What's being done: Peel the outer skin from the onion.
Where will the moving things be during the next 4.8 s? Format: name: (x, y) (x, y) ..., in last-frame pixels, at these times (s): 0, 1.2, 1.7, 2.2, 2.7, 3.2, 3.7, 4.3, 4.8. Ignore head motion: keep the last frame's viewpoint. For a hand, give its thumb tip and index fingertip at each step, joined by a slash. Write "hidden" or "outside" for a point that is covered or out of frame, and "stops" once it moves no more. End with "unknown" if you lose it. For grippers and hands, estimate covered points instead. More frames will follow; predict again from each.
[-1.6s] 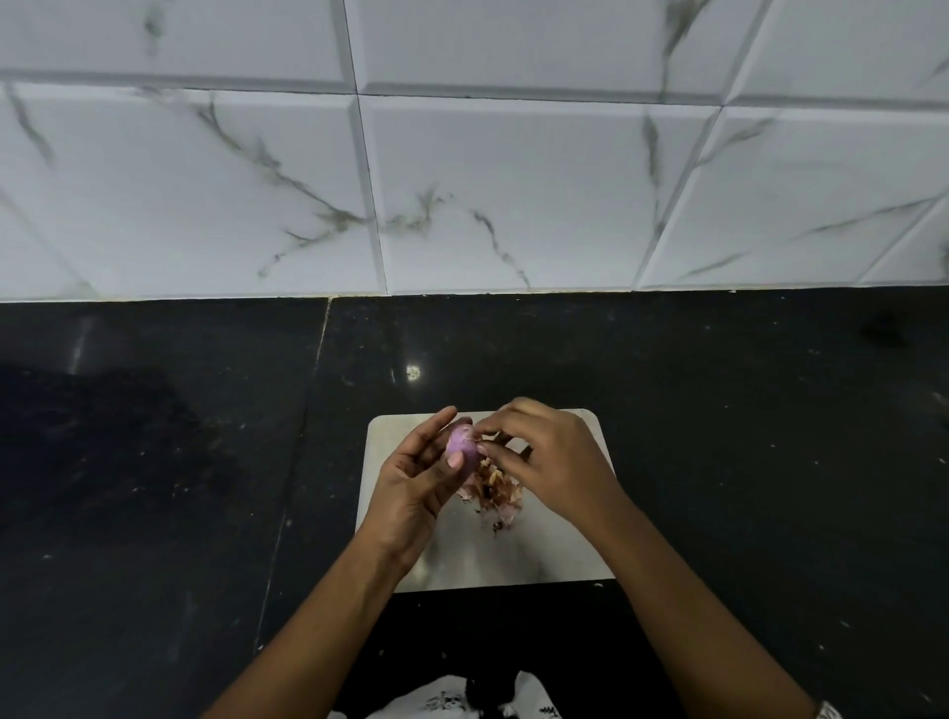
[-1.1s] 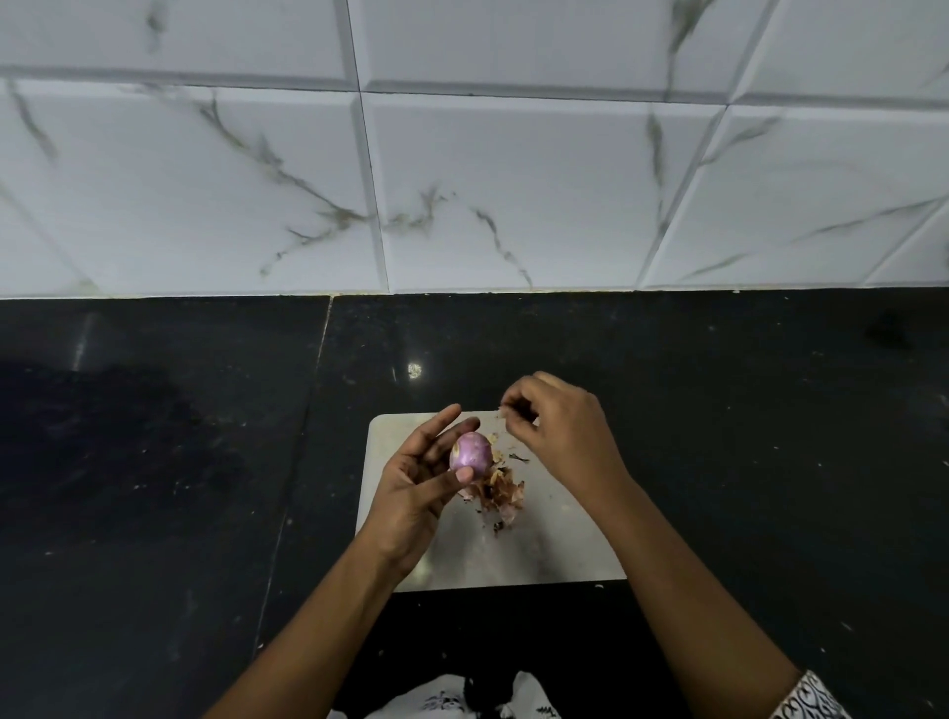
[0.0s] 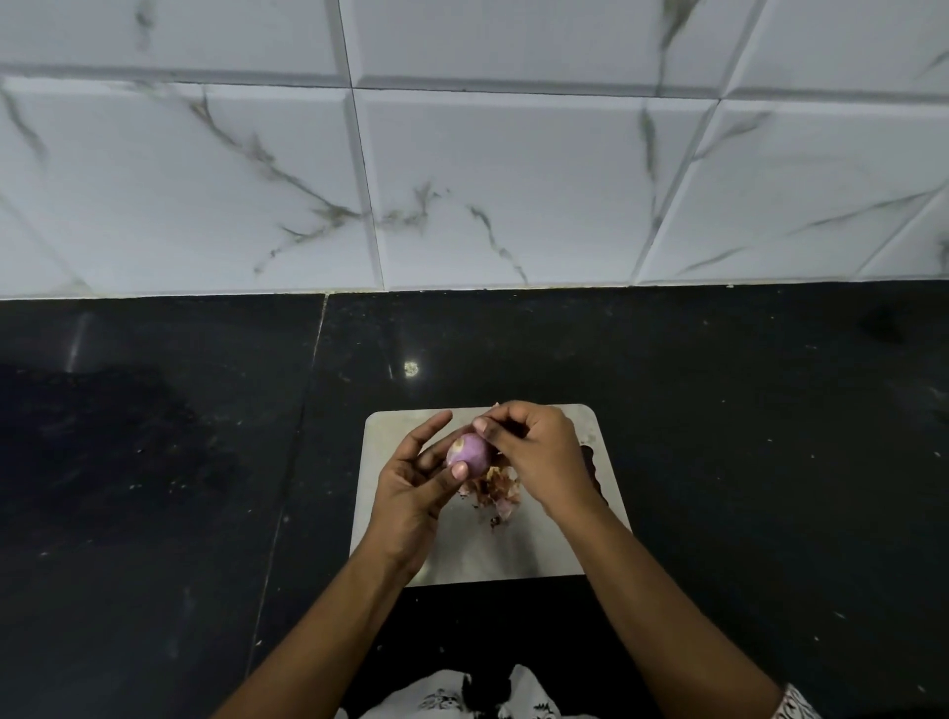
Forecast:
small purple onion: (469, 454) (453, 426) (458, 434) (457, 445) (457, 435) (455, 449) (455, 440) (451, 434) (457, 441)
left hand: (476, 471)/(458, 415) (447, 433)/(458, 405) (464, 444)/(456, 398) (463, 464)/(439, 398) (462, 452)/(464, 424) (458, 461)/(459, 437) (461, 447)/(466, 433) (448, 442)/(461, 428) (460, 452)/(474, 439)
right hand: (477, 421)/(471, 420) (478, 431)/(477, 419) (461, 400)/(464, 407) (467, 436)/(462, 416) (462, 438)/(468, 409) (468, 412)/(460, 421) (475, 440)/(466, 418) (466, 428)/(464, 418) (480, 424)/(484, 425)

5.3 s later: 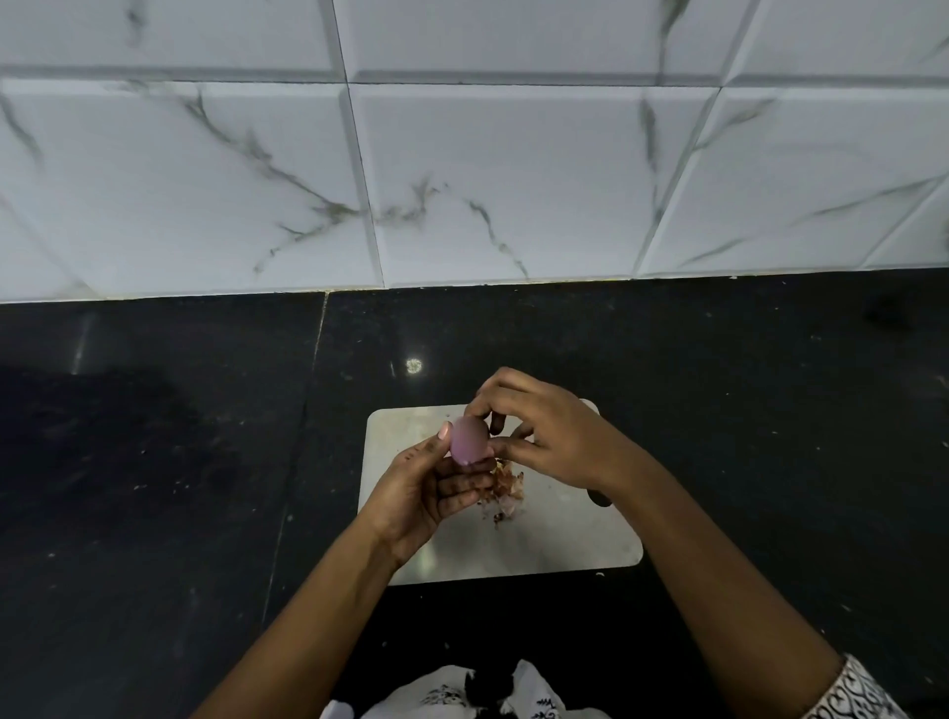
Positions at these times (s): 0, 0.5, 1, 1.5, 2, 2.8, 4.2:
left hand: (453, 427)/(488, 442) (450, 426)/(487, 451) (471, 427)/(485, 428) (450, 441)/(483, 426) (457, 437)/(485, 433) (443, 427)/(475, 427) (434, 426)/(463, 432)
right hand: (479, 442)/(462, 416) (472, 445)/(474, 429) (469, 434)/(472, 419) (508, 432)/(495, 413) (481, 442)/(456, 411) (477, 443)/(460, 423) (502, 451)/(496, 442)

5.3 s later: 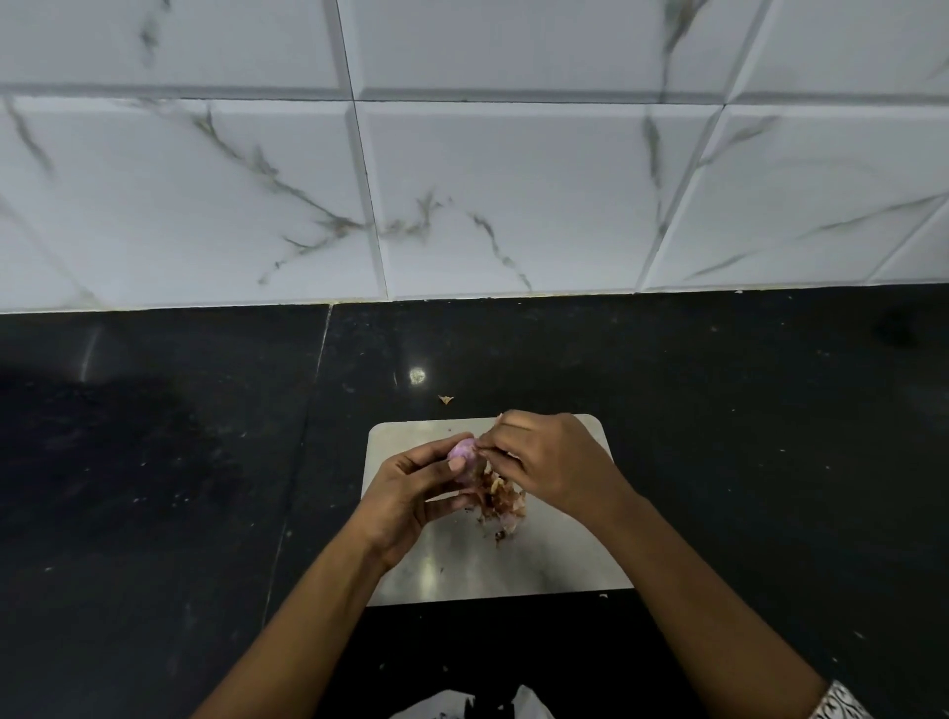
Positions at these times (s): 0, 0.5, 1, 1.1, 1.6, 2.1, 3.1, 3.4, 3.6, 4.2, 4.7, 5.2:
small purple onion: (464, 457) (456, 462) (434, 456) (431, 457) (425, 449) (438, 455) (461, 449) stops
left hand: (464, 464)/(476, 439) (454, 482)/(460, 443) (433, 474)/(438, 438) (430, 472)/(435, 439) (427, 464)/(428, 431) (438, 474)/(440, 435) (458, 456)/(469, 428) (458, 459)/(468, 429) (459, 449)/(468, 433) (456, 442)/(475, 440) (461, 442)/(474, 432) (455, 449)/(466, 427)
right hand: (478, 450)/(478, 447) (512, 447)/(513, 436) (514, 430)/(489, 419) (505, 443)/(482, 437) (444, 400)/(441, 388) (513, 460)/(482, 456) (472, 449)/(478, 438) (490, 428)/(495, 420) (491, 441)/(480, 412) (471, 443)/(466, 424) stops

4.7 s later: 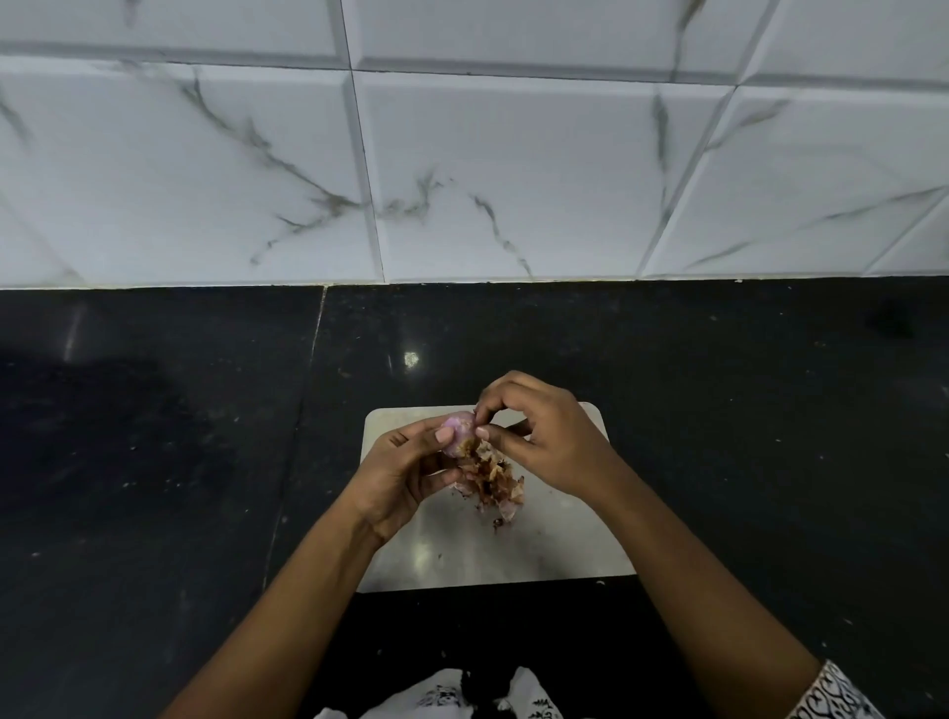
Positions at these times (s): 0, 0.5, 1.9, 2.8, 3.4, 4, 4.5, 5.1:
small purple onion: (458, 433) (457, 433) (459, 435) (447, 433) (454, 435) (460, 433) (434, 423) (445, 426)
left hand: (464, 430)/(475, 419) (456, 437)/(467, 415) (457, 455)/(464, 412) (443, 435)/(449, 406) (447, 434)/(460, 412) (449, 437)/(461, 408) (415, 412)/(456, 405) (439, 433)/(451, 399)
right hand: (477, 427)/(478, 418) (471, 425)/(471, 415) (475, 420)/(486, 417) (492, 452)/(483, 433) (463, 424)/(461, 408) (486, 410)/(484, 403) (498, 437)/(499, 436) (458, 420)/(458, 394)

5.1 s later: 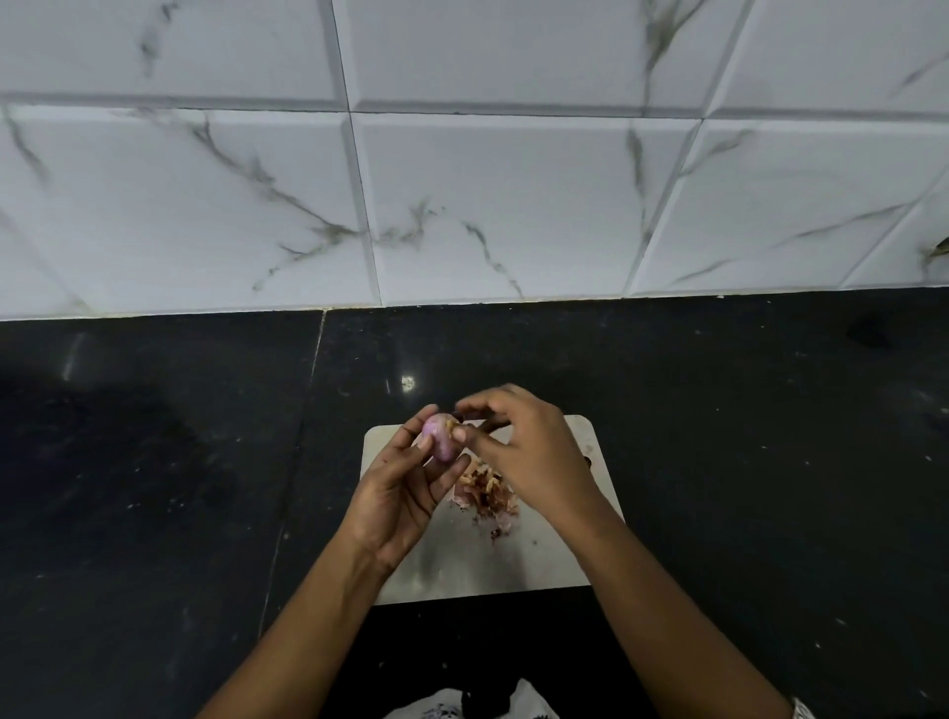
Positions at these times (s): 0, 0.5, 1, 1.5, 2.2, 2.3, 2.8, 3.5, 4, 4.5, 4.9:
small purple onion: (442, 436) (444, 433) (437, 426) (438, 423) (429, 426) (428, 426) (438, 434) (445, 432) (444, 424) (456, 423) (468, 432)
left hand: (435, 441)/(447, 412) (450, 451)/(447, 408) (440, 427)/(440, 402) (449, 440)/(442, 400) (415, 416)/(434, 401) (411, 423)/(437, 408) (417, 429)/(443, 419) (435, 428)/(444, 408) (429, 420)/(449, 405) (447, 420)/(458, 402) (463, 434)/(461, 408)
right hand: (454, 430)/(454, 405) (454, 425)/(454, 413) (452, 438)/(456, 435) (452, 420)/(452, 410) (473, 440)/(474, 435) (485, 436)/(488, 430) (492, 485)/(481, 473) (447, 424)/(449, 414) (459, 440)/(462, 435) (461, 425)/(463, 410) (479, 420)/(478, 415)

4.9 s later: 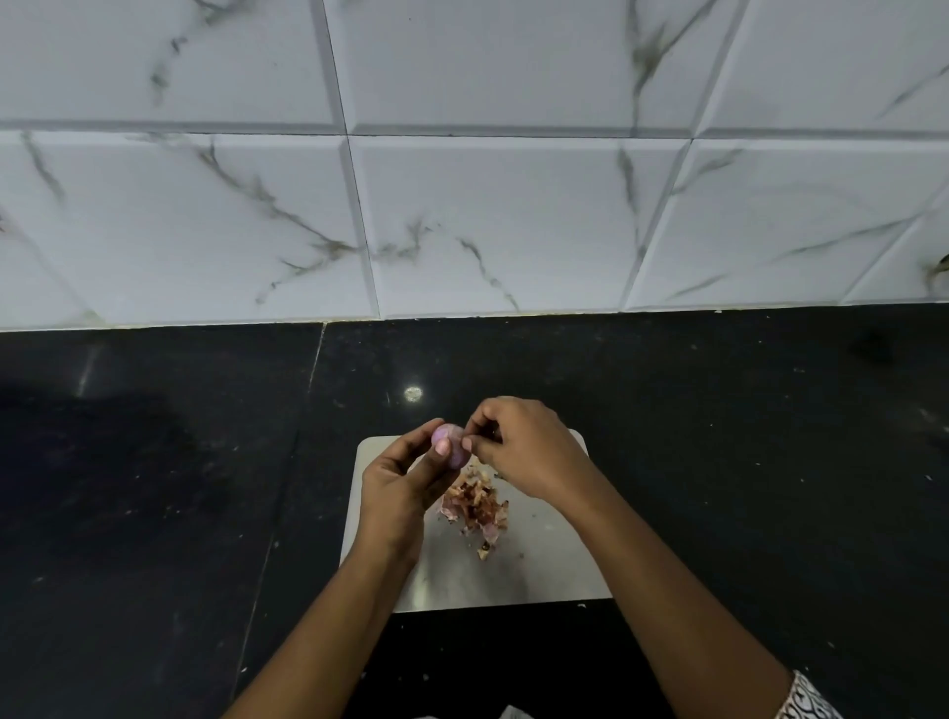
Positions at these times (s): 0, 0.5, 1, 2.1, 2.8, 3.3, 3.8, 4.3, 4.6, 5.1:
small purple onion: (451, 445) (472, 455) (462, 447) (464, 454) (460, 455) (457, 454) (463, 460) stops
left hand: (445, 446)/(446, 421) (456, 443)/(480, 448) (445, 439)/(469, 439) (447, 439)/(478, 447) (434, 443)/(466, 444) (436, 452)/(451, 435) (454, 462)/(460, 441) (462, 468)/(451, 436) (460, 465)/(463, 439) (454, 462)/(459, 434)
right hand: (462, 433)/(461, 428) (471, 454)/(484, 450) (498, 443)/(500, 435) (454, 463)/(457, 435) (505, 455)/(484, 441) (480, 456)/(481, 412) (457, 439)/(452, 436) (483, 443)/(476, 419) (468, 459)/(468, 442) (509, 426)/(493, 406)

